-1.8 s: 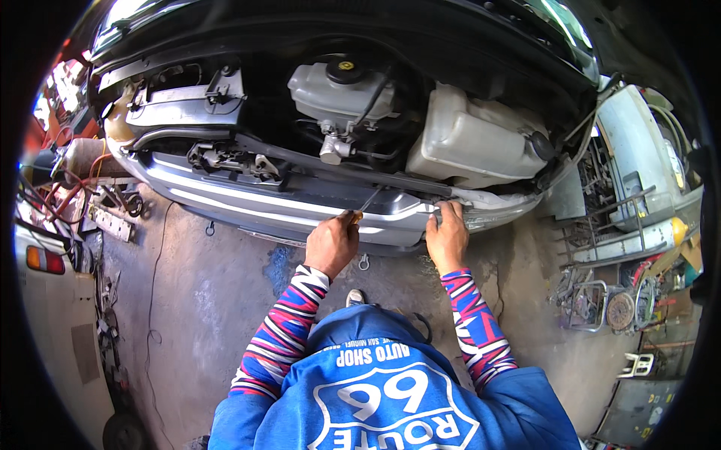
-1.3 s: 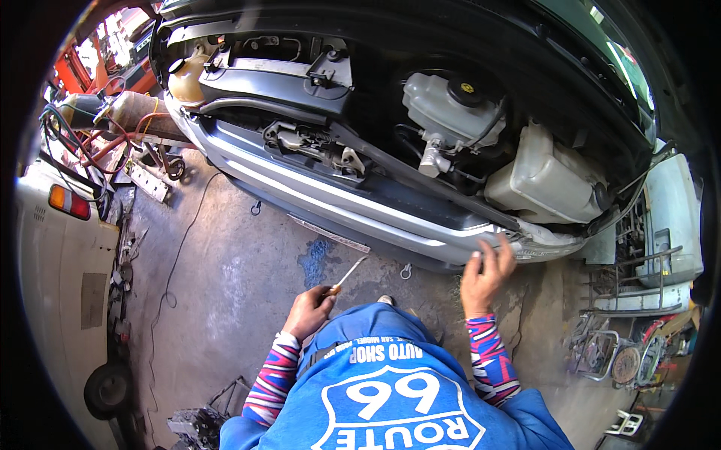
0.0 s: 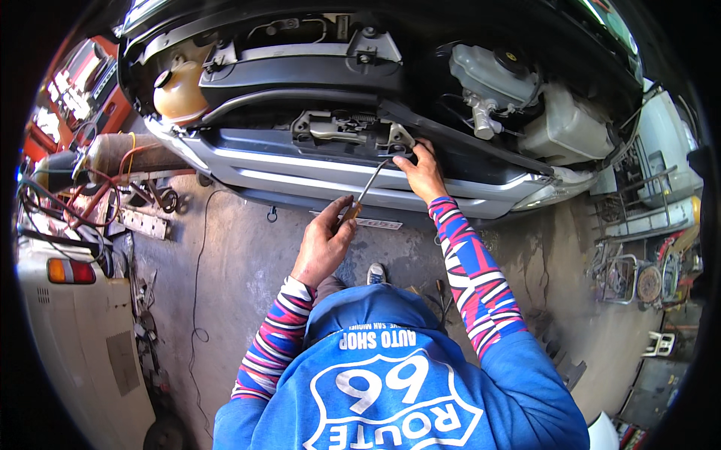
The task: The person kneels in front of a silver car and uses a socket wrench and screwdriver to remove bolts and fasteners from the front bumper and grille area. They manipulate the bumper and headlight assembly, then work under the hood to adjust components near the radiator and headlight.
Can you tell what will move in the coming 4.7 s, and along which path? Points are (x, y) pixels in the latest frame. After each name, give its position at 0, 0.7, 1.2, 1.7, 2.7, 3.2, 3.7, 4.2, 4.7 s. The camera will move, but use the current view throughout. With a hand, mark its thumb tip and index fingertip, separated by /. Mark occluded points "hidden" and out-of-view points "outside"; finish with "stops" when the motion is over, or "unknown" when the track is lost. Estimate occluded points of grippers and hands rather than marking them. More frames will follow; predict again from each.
orange-handled screwdriver: (362, 197) (365, 177) (360, 166) (367, 167) (367, 167) (361, 141) (358, 143) (311, 173) (291, 239)
small black plastic clip: (399, 154) (399, 154) (399, 154) (399, 154) (399, 154) (399, 154) (399, 154) (420, 188) (600, 58)
left hand: (350, 225)/(349, 202) (351, 196)/(354, 177) (344, 185)/(351, 163) (349, 186)/(356, 167) (349, 190)/(358, 166) (346, 143)/(360, 139) (339, 147)/(356, 141) (304, 184)/(320, 179) (286, 247)/(289, 243)
right hand: (397, 159)/(406, 144) (397, 158)/(407, 144) (397, 158)/(406, 144) (400, 157)/(405, 147) (394, 157)/(406, 142) (389, 156)/(405, 145) (395, 161)/(419, 151) (415, 186)/(424, 182) (591, 64)/(599, 65)

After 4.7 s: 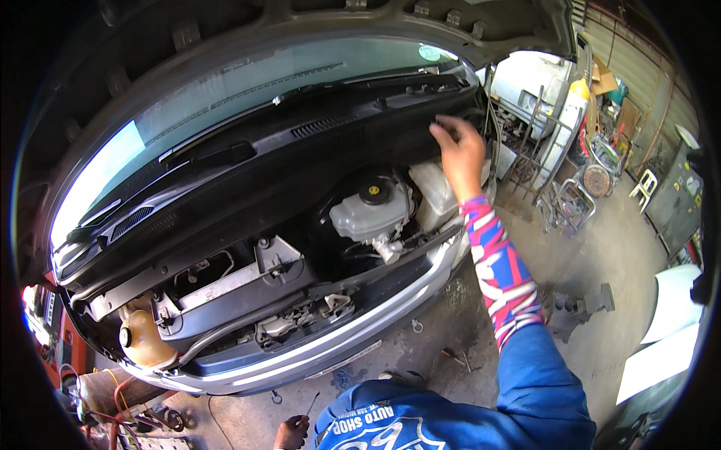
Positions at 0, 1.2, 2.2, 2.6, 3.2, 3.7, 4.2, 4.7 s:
orange-handled screwdriver: (309, 411) (332, 414) outside (178, 436) (157, 419) stops
left hand: (310, 419)/(309, 414) (339, 429)/(335, 425) outside outside/(183, 444) (157, 434)/(158, 419) (152, 433)/(154, 420) stops
right hand: (432, 132)/(438, 123) (410, 103)/(415, 92) (198, 377)/(185, 354) (193, 379)/(185, 360) (181, 367)/(189, 362) (184, 369)/(194, 358) (187, 366)/(196, 356) (190, 366)/(198, 356)

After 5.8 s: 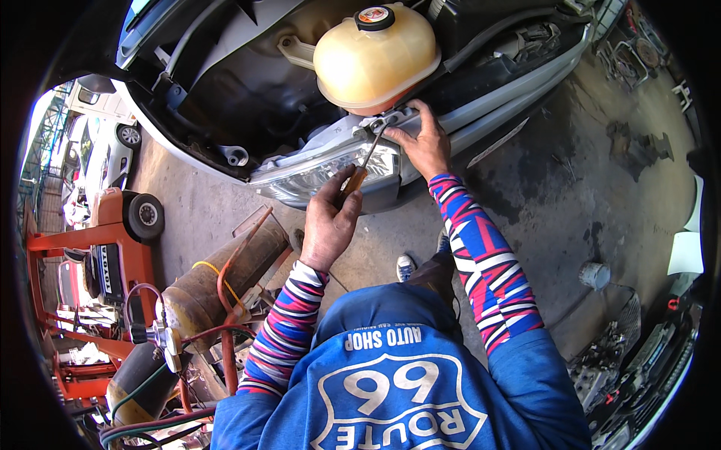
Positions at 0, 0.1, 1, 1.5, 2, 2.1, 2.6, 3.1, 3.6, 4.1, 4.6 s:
orange-handled screwdriver: (365, 163) (366, 164) (371, 169) (355, 157) (358, 164) (360, 165) (368, 172) (356, 162) (349, 185) (337, 242) (349, 252)
left hand: (357, 195)/(352, 172) (358, 196)/(352, 173) (371, 205)/(358, 172) (345, 188)/(343, 155) (346, 193)/(343, 164) (352, 198)/(347, 167) (365, 203)/(356, 177) (348, 187)/(345, 161) (345, 217)/(340, 217) (325, 262)/(323, 255) (341, 255)/(329, 254)
right hand: (385, 132)/(413, 103) (385, 132)/(413, 102) (384, 132)/(412, 104) (382, 130)/(411, 105) (383, 131)/(412, 105) (383, 133)/(411, 105) (384, 138)/(411, 107) (384, 131)/(414, 104) (391, 225)/(404, 208) (391, 255)/(398, 254) (434, 315)/(436, 319)

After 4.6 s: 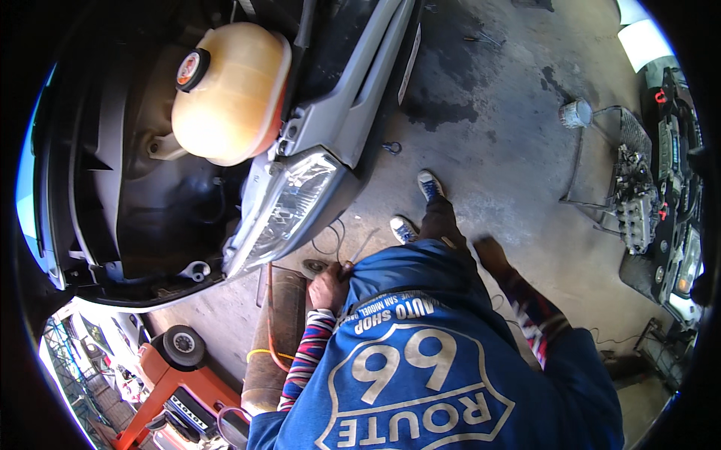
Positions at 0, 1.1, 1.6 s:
orange-handled screwdriver: (354, 259) (312, 222) (300, 199)
left hand: (349, 267)/(339, 273) (317, 261)/(309, 234) (315, 237)/(295, 202)
right hand: (465, 253)/(469, 254) (439, 209)/(442, 210) (291, 163)/(287, 175)

